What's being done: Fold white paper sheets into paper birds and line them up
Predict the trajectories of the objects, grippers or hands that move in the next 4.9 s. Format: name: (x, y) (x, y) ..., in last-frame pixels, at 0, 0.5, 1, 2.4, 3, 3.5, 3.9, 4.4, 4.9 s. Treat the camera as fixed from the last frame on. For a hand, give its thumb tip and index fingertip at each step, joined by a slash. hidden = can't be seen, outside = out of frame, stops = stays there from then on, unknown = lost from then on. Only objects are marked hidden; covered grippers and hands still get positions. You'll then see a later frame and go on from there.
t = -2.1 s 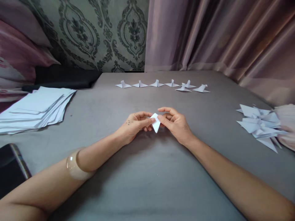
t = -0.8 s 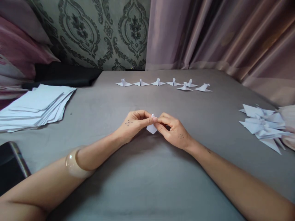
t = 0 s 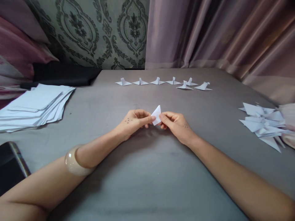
left hand: (158, 117)/(153, 121) (151, 109)/(150, 119) (154, 119)/(153, 117) (149, 121)/(152, 123) (155, 118)/(148, 124) (155, 118)/(152, 119) (156, 113)/(152, 114) (157, 114)/(156, 112) (151, 117)/(148, 120)
right hand: (159, 114)/(156, 121) (157, 116)/(158, 116) (159, 118)/(159, 116) (166, 122)/(158, 122) (161, 119)/(165, 125) (160, 119)/(159, 116) (159, 116)/(161, 110) (159, 113)/(158, 112) (165, 117)/(159, 121)

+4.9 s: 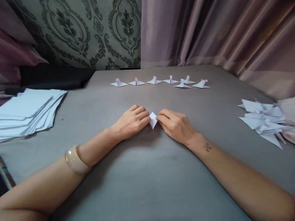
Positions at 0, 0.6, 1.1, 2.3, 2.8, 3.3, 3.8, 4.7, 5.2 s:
partly folded white paper bird: (153, 120) (153, 122) (153, 122) (153, 121) (153, 122) (153, 122) (155, 121) (157, 114) (155, 113)
left hand: (149, 119)/(146, 123) (149, 122)/(150, 124) (148, 119)/(147, 124) (149, 119)/(149, 118) (147, 127)/(150, 128) (151, 120)/(147, 121) (154, 118)/(150, 120) (156, 118)/(154, 118) (155, 116)/(152, 116)
right hand: (163, 119)/(158, 123) (163, 125)/(157, 124) (157, 120)/(158, 122) (157, 120)/(159, 121) (163, 125)/(154, 124) (165, 125)/(156, 123) (162, 121)/(160, 111) (160, 117)/(161, 110) (162, 116)/(163, 114)

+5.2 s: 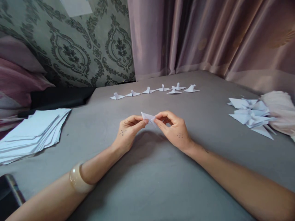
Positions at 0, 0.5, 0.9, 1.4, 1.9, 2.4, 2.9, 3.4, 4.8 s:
partly folded white paper bird: (149, 118) (150, 118) (153, 120) (151, 123) (150, 122) (150, 123) (150, 124) (151, 129) (148, 123)
left hand: (149, 121)/(147, 121) (150, 123)/(149, 122) (150, 123)/(152, 121) (152, 125)/(150, 125) (151, 124)/(147, 125) (152, 124)/(146, 117) (151, 124)/(149, 124) (155, 126)/(153, 129) (147, 122)/(144, 118)
right hand: (155, 120)/(156, 119) (153, 123)/(154, 121) (156, 118)/(153, 120) (153, 125)/(152, 123) (152, 125)/(149, 122) (150, 125)/(150, 122) (151, 124)/(151, 122) (152, 123)/(153, 126) (151, 122)/(149, 121)

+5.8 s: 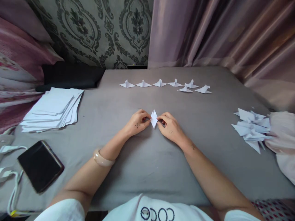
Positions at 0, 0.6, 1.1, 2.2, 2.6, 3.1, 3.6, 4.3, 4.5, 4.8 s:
left hand: (149, 122)/(152, 120) (150, 120)/(151, 120) (150, 118)/(150, 120) (150, 115)/(146, 121) (150, 118)/(150, 119) (151, 118)/(150, 120) (150, 118)/(150, 119) (149, 118)/(149, 117) (151, 118)/(153, 119) (151, 125)/(154, 121)

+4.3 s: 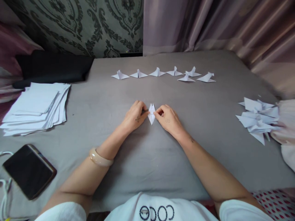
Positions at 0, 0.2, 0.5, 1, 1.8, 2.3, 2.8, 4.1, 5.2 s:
left hand: (147, 113)/(147, 111) (149, 113)/(152, 114) (149, 120)/(152, 115) (140, 116)/(151, 113) (145, 117)/(154, 113) (150, 119)/(154, 114) (155, 120)/(154, 113) (150, 116)/(152, 113) (150, 112)/(147, 109)
right hand: (156, 113)/(157, 115) (156, 114)/(154, 114) (157, 119)/(152, 115) (159, 119)/(152, 115) (166, 116)/(159, 110) (160, 117)/(156, 118) (161, 119)/(152, 112) (161, 116)/(152, 107) (155, 115)/(156, 112)

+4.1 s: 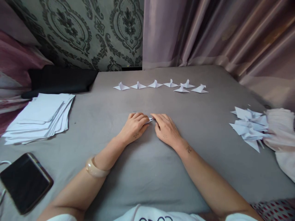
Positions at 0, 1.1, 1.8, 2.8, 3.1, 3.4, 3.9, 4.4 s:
partly folded white paper bird: (150, 120) (150, 126) (152, 127) (151, 123) stops
left hand: (148, 124)/(150, 121) (149, 120)/(146, 117) (145, 131)/(150, 127) (148, 126)/(148, 127) (148, 126)/(148, 128) (148, 126)/(147, 128) (148, 126)/(150, 126) (146, 136)/(150, 133)
right hand: (159, 124)/(150, 115) (153, 123)/(154, 120) (160, 127)/(153, 127) (156, 124)/(156, 127) (156, 124)/(156, 127) (156, 125)/(156, 127) (156, 125)/(154, 125) (157, 131)/(151, 126)

